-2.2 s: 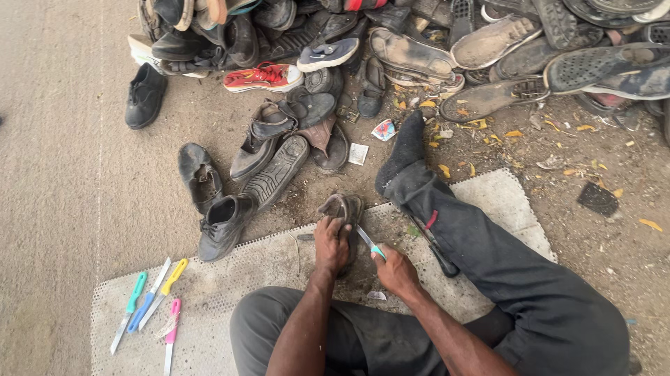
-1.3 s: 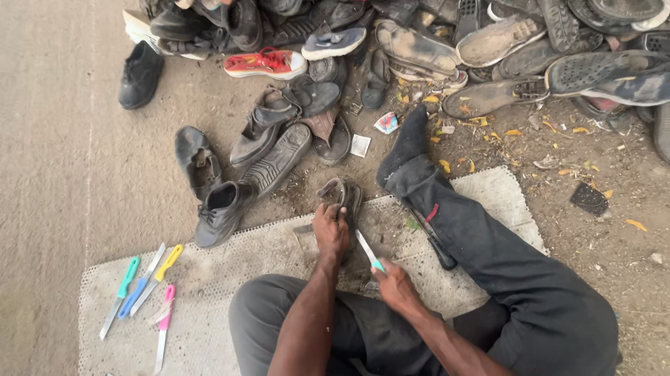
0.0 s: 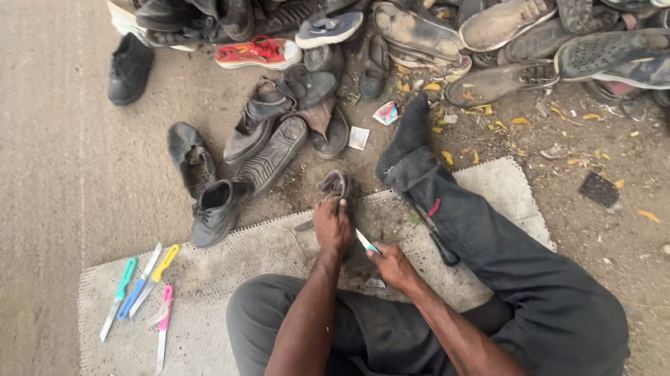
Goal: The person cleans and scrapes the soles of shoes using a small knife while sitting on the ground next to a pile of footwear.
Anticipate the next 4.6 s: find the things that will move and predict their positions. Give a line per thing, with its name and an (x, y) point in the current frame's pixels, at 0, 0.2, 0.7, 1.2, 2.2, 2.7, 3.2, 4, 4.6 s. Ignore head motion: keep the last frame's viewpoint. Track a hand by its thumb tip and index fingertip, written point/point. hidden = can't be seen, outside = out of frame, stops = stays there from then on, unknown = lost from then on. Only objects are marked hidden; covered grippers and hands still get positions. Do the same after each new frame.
teal-handled knife: (370, 247) (373, 268) (366, 277) (368, 279) (380, 256) (379, 258) (391, 235) (399, 267) (390, 255)
worn shoe with tan inner sole: (343, 211) (343, 210) (344, 204) (333, 205) (337, 212) (330, 224) (356, 243) (353, 244) (349, 241)
dark shoe upper with strap: (334, 196) (333, 195) (332, 192) (323, 194) (324, 205) (315, 216) (311, 223) stops
left hand: (343, 201)/(342, 199) (341, 199)/(339, 196) (339, 199)/(339, 197) (327, 196)/(332, 203) (378, 225)/(365, 219) (370, 216)/(359, 212) (370, 218)/(358, 206) (366, 223)/(357, 217) (358, 214)/(349, 214)
right hand: (368, 252)/(368, 252) (374, 276)/(375, 276) (368, 288)/(363, 287) (369, 289)/(364, 296) (379, 263)/(382, 266) (378, 266)/(380, 263) (390, 240)/(393, 237) (400, 276)/(407, 264) (391, 263)/(391, 257)

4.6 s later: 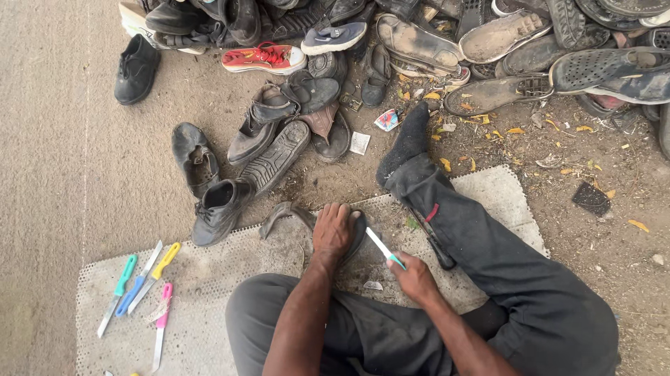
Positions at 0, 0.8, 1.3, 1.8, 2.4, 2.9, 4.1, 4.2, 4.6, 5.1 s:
teal-handled knife: (387, 254) (386, 237) (379, 246) (378, 255) (374, 278) (361, 269) (377, 273) (388, 256) (398, 246) (395, 247)
dark shoe upper with strap: (308, 218) (304, 220) (301, 224) (301, 224) (302, 221) (304, 219) (298, 212) (295, 222) stops
left hand: (358, 213)/(349, 212) (356, 211)/(341, 220) (344, 199)/(342, 213) (341, 200)/(340, 218) (342, 198)/(341, 214) (343, 196)/(341, 209) (327, 195)/(325, 197) (355, 213)/(342, 200) (360, 235)/(358, 206) (357, 225)/(362, 211)
right hand: (389, 261)/(389, 256) (389, 247)/(388, 243) (382, 255)/(384, 256) (382, 264)/(383, 258) (375, 285)/(379, 286) (363, 277)/(366, 286) (377, 281)/(384, 269) (394, 271)/(400, 259) (400, 256)/(406, 244) (397, 255)/(401, 242)

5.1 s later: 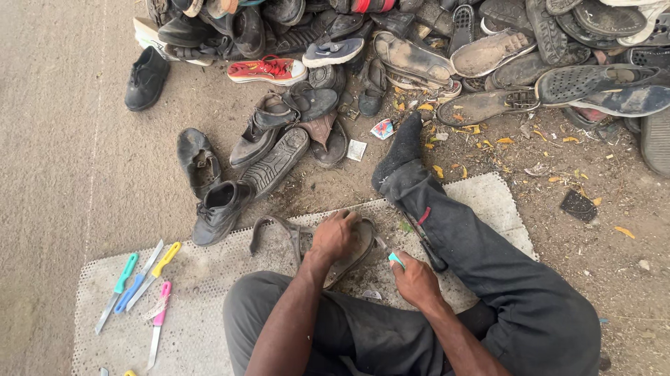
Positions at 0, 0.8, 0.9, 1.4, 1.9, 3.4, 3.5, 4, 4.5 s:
teal-handled knife: (389, 254) (386, 260) (391, 248) (413, 233) (492, 153) (379, 215) (377, 237) (379, 240) (367, 230)
worn shoe with tan inner sole: (349, 252) (349, 252) (349, 252) (367, 253) (431, 155) hidden hidden hidden hidden
black strap shoe: (297, 108) (297, 108) (297, 108) (297, 108) (297, 108) (343, 220) stops
left hand: (354, 233)/(358, 219) (494, 228)/(461, 197) (489, 244)/(450, 204) (353, 265)/(353, 242) (333, 207)/(321, 195) (338, 231)/(337, 221) (340, 229)/(339, 220) (357, 241)/(348, 217) (353, 238)/(348, 219)
right hand: (392, 261)/(395, 249) (392, 273)/(395, 271) (394, 260)/(398, 254) (401, 239)/(411, 231) (469, 156)/(471, 158) (380, 227)/(383, 218) (382, 247)/(385, 237) (383, 252)/(384, 242) (370, 236)/(374, 237)

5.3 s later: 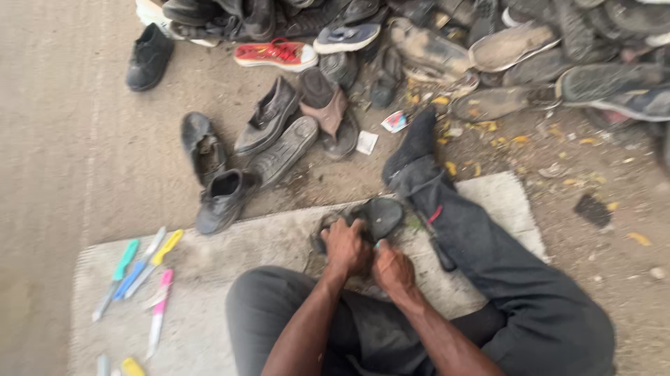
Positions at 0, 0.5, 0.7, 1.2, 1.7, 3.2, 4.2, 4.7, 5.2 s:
teal-handled knife: (375, 244) (383, 256) (383, 251) (380, 237) (369, 251) (364, 273) (362, 257) (366, 272) (368, 266)
black strap shoe: (358, 226) (356, 221) (356, 221) (353, 211) (352, 211) (359, 213) (340, 200) (342, 201) (341, 194)
left hand: (363, 241)/(364, 225) (365, 236)/(357, 217) (349, 249)/(343, 226) (356, 240)/(346, 232) (355, 231)/(350, 228) (358, 238)/(357, 234) (355, 217)/(347, 219) (359, 211)/(352, 215) (361, 207)/(353, 213)
right hand: (376, 248)/(380, 247) (381, 258)/(388, 260) (383, 256)/(387, 256) (381, 247)/(381, 255) (366, 258)/(366, 265) (357, 274)/(358, 287) (357, 263)/(357, 273) (362, 276)/(358, 286) (364, 270)/(358, 280)

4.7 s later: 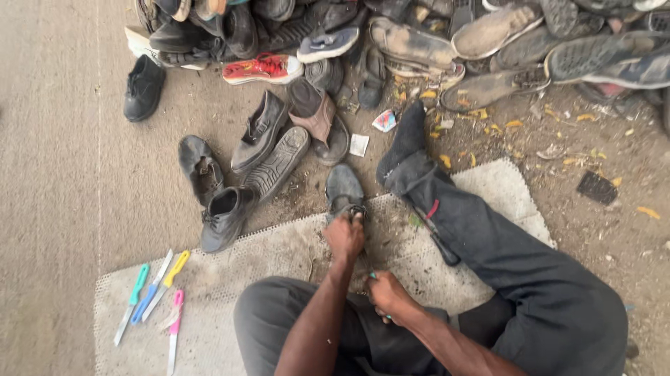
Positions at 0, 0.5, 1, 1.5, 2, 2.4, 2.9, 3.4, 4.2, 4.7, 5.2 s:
teal-handled knife: (371, 273) (373, 266) (377, 265) (380, 252) (378, 257) (378, 255) (369, 270) (374, 258) (384, 244) (387, 237) (385, 244)
black strap shoe: (345, 203) (344, 196) (338, 192) (335, 200) (336, 202) (334, 203) (333, 203) (331, 204) (337, 198) (332, 228) (338, 232)
left hand: (359, 212)/(352, 216) (362, 207)/(354, 214) (364, 200)/(353, 206) (366, 230)/(360, 227) (368, 226)/(363, 221) (367, 222)/(363, 218) (366, 217)/(363, 215) (369, 217)/(364, 217) (374, 234)/(367, 187) (381, 221)/(353, 203) (379, 218)/(353, 205)
right hand: (367, 278)/(364, 288) (369, 271)/(364, 281) (373, 271)/(373, 281) (374, 259)/(376, 270) (371, 264)/(371, 272) (370, 255)/(370, 264) (367, 275)/(358, 267) (370, 265)/(363, 265) (384, 255)/(385, 262) (383, 244)/(384, 253) (377, 249)/(378, 259)

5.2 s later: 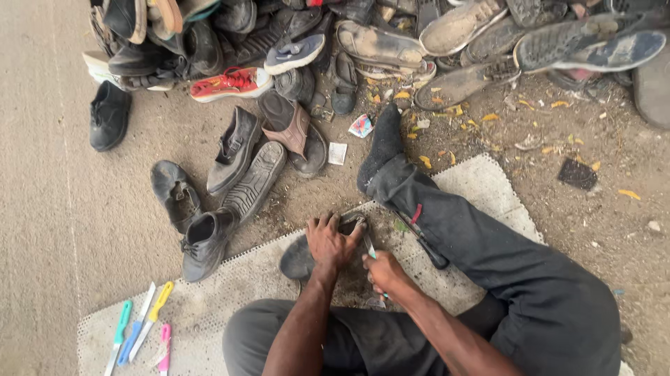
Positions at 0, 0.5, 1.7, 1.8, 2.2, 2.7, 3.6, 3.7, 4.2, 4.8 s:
teal-handled knife: (372, 252) (376, 250) (377, 271) (382, 271) (370, 238) (380, 258) (369, 269) (368, 266) (364, 256) (367, 262)
black strap shoe: (322, 245) (340, 250) (349, 254) (348, 254) (352, 255) (350, 252) (347, 247) (344, 252) (336, 240) (339, 242)
left hand: (363, 227)/(335, 215) (367, 217)/(345, 234) (346, 214)/(344, 215) (345, 212)/(343, 215) (347, 214)/(344, 219) (344, 218)/(342, 217) (350, 247)/(334, 243) (356, 266)/(339, 253) (351, 256)/(341, 249) (353, 251)/(342, 245)
right hand: (364, 257)/(366, 268) (368, 250)/(367, 257) (377, 275)/(382, 268) (389, 284)/(391, 273) (370, 245)/(370, 222) (385, 271)/(382, 251) (367, 273)/(364, 255) (367, 269)/(364, 251) (364, 262)/(367, 263) (366, 269)/(371, 269)

